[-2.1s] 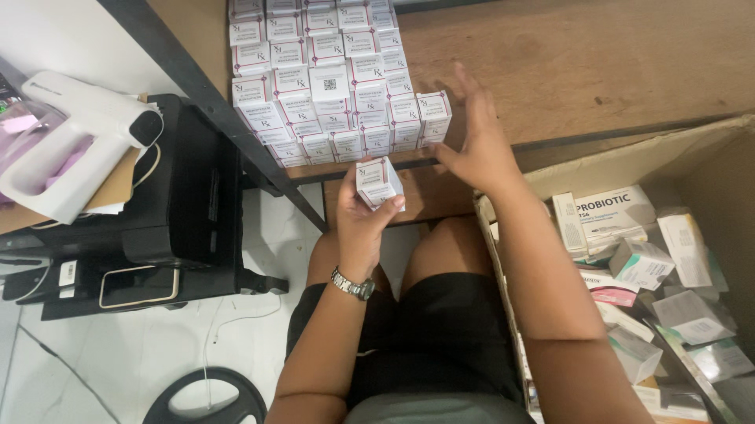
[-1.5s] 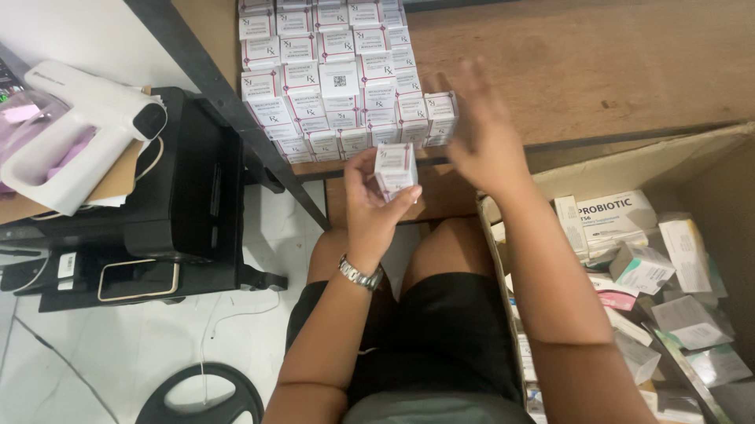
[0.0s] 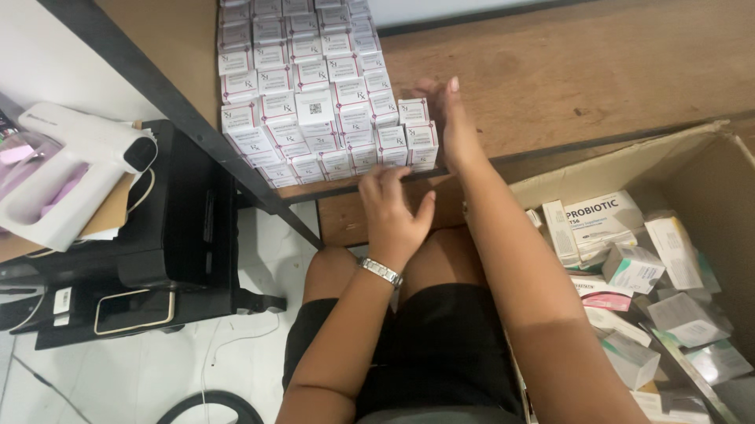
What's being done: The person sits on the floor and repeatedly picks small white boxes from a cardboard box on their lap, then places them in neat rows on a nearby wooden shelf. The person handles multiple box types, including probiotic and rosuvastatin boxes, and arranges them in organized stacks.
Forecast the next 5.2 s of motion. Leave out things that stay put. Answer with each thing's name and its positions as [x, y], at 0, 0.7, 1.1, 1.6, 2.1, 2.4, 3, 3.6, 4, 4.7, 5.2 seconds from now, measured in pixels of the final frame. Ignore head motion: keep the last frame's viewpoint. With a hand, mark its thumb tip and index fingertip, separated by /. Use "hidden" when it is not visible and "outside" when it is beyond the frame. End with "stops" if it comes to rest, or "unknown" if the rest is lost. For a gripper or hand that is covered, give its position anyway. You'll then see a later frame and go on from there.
small white Rx box with red trim: hidden hidden hidden hidden outside outside outside [550, 398] [561, 414] [596, 338] [582, 305]
small white Rx box with red trim: hidden hidden hidden hidden hidden [534, 352] [574, 311] [564, 300] [560, 300] [559, 351] [559, 322]
left hand: [430, 193]/[408, 168] [438, 202]/[403, 163] [436, 206]/[403, 164] [528, 268]/[526, 239] [563, 310]/[558, 286] [542, 307]/[540, 288] [573, 336]/[575, 284] [567, 324]/[566, 278] [567, 328]/[563, 279] [547, 370]/[571, 346] [568, 342]/[570, 307]
right hand: [454, 81]/[414, 83] [436, 87]/[401, 89] [471, 89]/[432, 83] [526, 251]/[522, 221] [570, 372]/[565, 343] [552, 378]/[554, 349] [561, 341]/[593, 303] outside/[544, 396] [561, 416]/[553, 381] [605, 324]/[591, 327] outside

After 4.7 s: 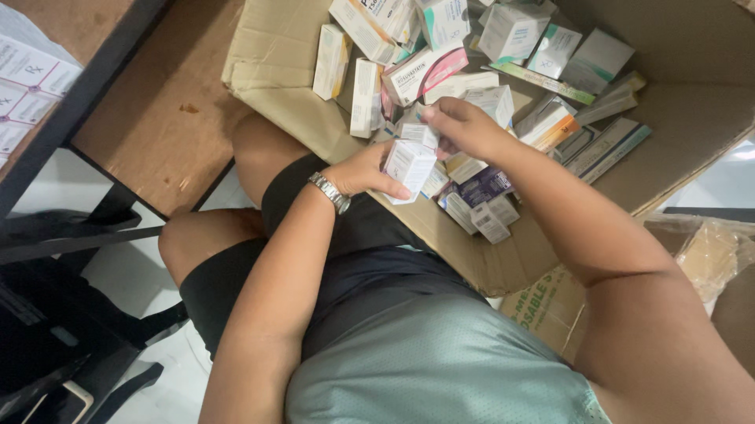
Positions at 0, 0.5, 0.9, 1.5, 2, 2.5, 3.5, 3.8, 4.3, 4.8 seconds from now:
small white Rx box with red trim: [490, 223] [493, 229] [461, 192] [244, 47] outside outside outside stops
small white Rx box with red trim: [416, 133] [388, 111] [379, 100] [182, 95] [93, 154] [75, 163] [84, 153] [79, 150] [140, 106] outside
small white Rx box with red trim: [408, 168] [396, 141] [380, 130] [191, 139] [129, 205] [120, 212] [127, 206] [125, 208] [120, 208] [98, 215]
left hand: [405, 194]/[419, 154] [408, 154]/[400, 119] [388, 137]/[389, 105] [168, 158]/[189, 104] [100, 237]/[113, 161] [94, 239]/[102, 169] [102, 231]/[104, 161] [97, 238]/[100, 155] [85, 242]/[97, 143] [47, 249]/[91, 154]
right hand: [425, 113]/[426, 123] [477, 235]/[497, 211] [476, 203]/[462, 186] [272, 13]/[260, 15] outside outside outside [90, 67]/[55, 42] [200, 109]/[118, 86] outside

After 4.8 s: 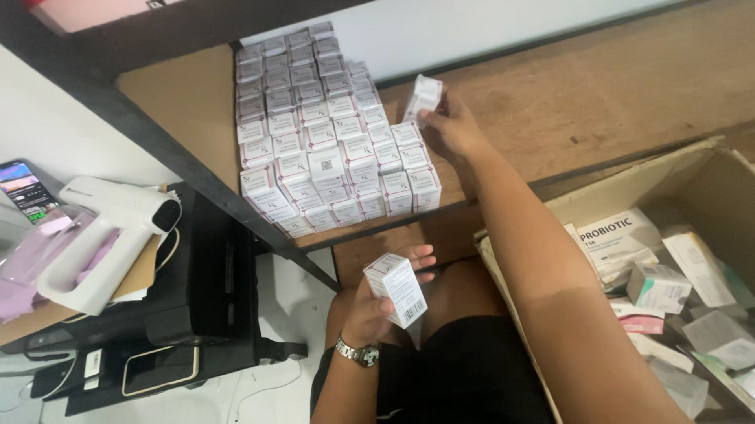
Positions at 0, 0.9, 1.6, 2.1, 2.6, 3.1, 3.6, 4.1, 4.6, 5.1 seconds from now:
small white Rx box with red trim: [422, 100] [394, 118] [394, 118] [394, 118] [394, 118] [394, 118] hidden hidden hidden hidden
small white Rx box with red trim: [396, 289] [389, 248] [409, 162] [424, 69] [390, 102] [389, 101] hidden hidden hidden hidden
small white box with teal corner: [673, 370] [673, 370] [673, 370] [673, 370] [673, 370] [673, 370] [673, 370] [678, 361] [717, 380] [717, 380]
left hand: [388, 304]/[416, 252] [413, 266]/[385, 229] [414, 249]/[384, 226] [436, 251]/[421, 224] [444, 253]/[427, 211] [446, 255]/[425, 209] [495, 280]/[496, 277] [545, 335]/[545, 313] [546, 333]/[538, 309] [548, 327]/[538, 305]
right hand: [421, 113]/[427, 90] [446, 100]/[413, 104] [408, 180]/[406, 132] [426, 79]/[440, 35] [397, 105]/[400, 91] [418, 89]/[411, 97] [488, 257]/[482, 248] [641, 348]/[661, 330] outside outside/[666, 413]

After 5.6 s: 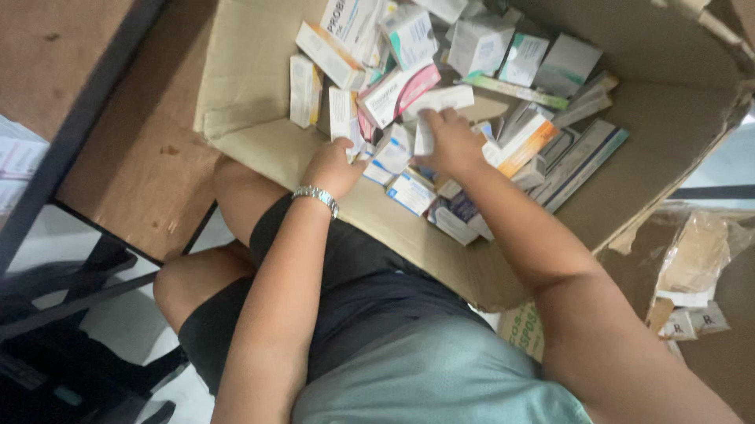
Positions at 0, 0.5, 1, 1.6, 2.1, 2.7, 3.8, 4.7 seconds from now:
white and yellow Rx carton: [357, 21] [357, 21] [357, 21] outside [388, 146] [393, 168] hidden [405, 167]
small white box with teal corner: [427, 134] [424, 171] [424, 171] [424, 171] hidden hidden hidden hidden
small white box with teal corner: [477, 48] [471, 42] [458, 113] [413, 124] [413, 124] [413, 124] hidden hidden
small white box with teal corner: [409, 35] [409, 35] [409, 35] [409, 35] [409, 35] [409, 35] [348, 102] [421, 28]
left hand: [366, 161]/[350, 145] [366, 164]/[352, 148] [368, 169]/[353, 152] [369, 169]/[354, 152] [365, 172]/[352, 155] [373, 187]/[375, 157] [375, 182]/[359, 144] [374, 179]/[364, 123]
right hand: [413, 164]/[422, 109] [471, 52]/[514, 5] [478, 129]/[459, 95] [418, 41]/outside [422, 131]/[401, 105] [419, 35]/outside [350, 132]/[347, 91] [555, 71]/[563, 84]

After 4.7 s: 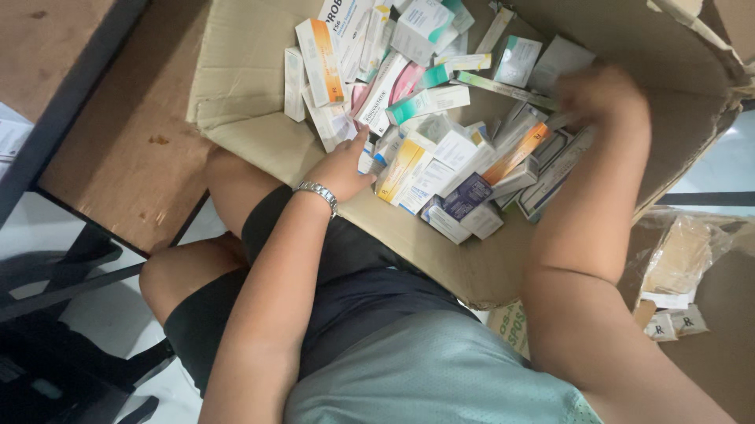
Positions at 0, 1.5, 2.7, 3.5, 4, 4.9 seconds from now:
white and yellow Rx carton: [403, 168] [380, 172] [376, 176] [294, 118] stops
left hand: [372, 180]/[363, 124] [371, 172]/[352, 135] [360, 175]/[351, 144] [325, 124]/[278, 96] [328, 128]/[279, 97] [319, 127]/[268, 104]
right hand: [553, 78]/[560, 89] [429, 156]/[426, 108] [410, 150]/[423, 98] [368, 162]/[364, 141] [386, 179]/[377, 160] [351, 167]/[348, 129]

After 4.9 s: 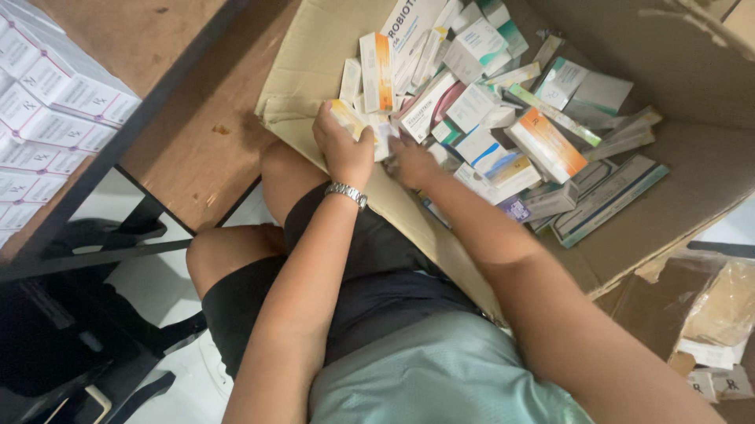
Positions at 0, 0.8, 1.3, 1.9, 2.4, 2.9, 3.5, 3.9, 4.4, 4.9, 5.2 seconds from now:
white and yellow Rx carton: hidden hidden [384, 118] [380, 128] [389, 129] [181, 6] [147, 35] stops
white and yellow Rx carton: [348, 119] [339, 115] [321, 109] [322, 135] stops
long white and orange carton: [376, 72] [376, 72] [376, 72] [376, 72] [376, 72] [376, 72] [376, 72] [376, 72] [372, 87] [348, 82] [283, 73]
left hand: [368, 129]/[325, 102] [365, 127]/[320, 102] [374, 117]/[349, 106] [401, 135]/[368, 109] [399, 140]/[383, 117] [280, 118]/[229, 97] [212, 137]/[166, 126] [296, 130]/[274, 116] [366, 154]/[350, 130] [351, 144]/[330, 112] [286, 129]/[268, 104]
right hand: [389, 172]/[391, 136] [355, 141]/[393, 118] [401, 142]/[404, 121] [402, 143]/[389, 137] [396, 156]/[398, 119] [236, 13]/outside [202, 50]/[132, 6] [416, 10]/[420, 16] [366, 99]/[400, 92] [358, 110]/[411, 60] [338, 98]/[335, 4]

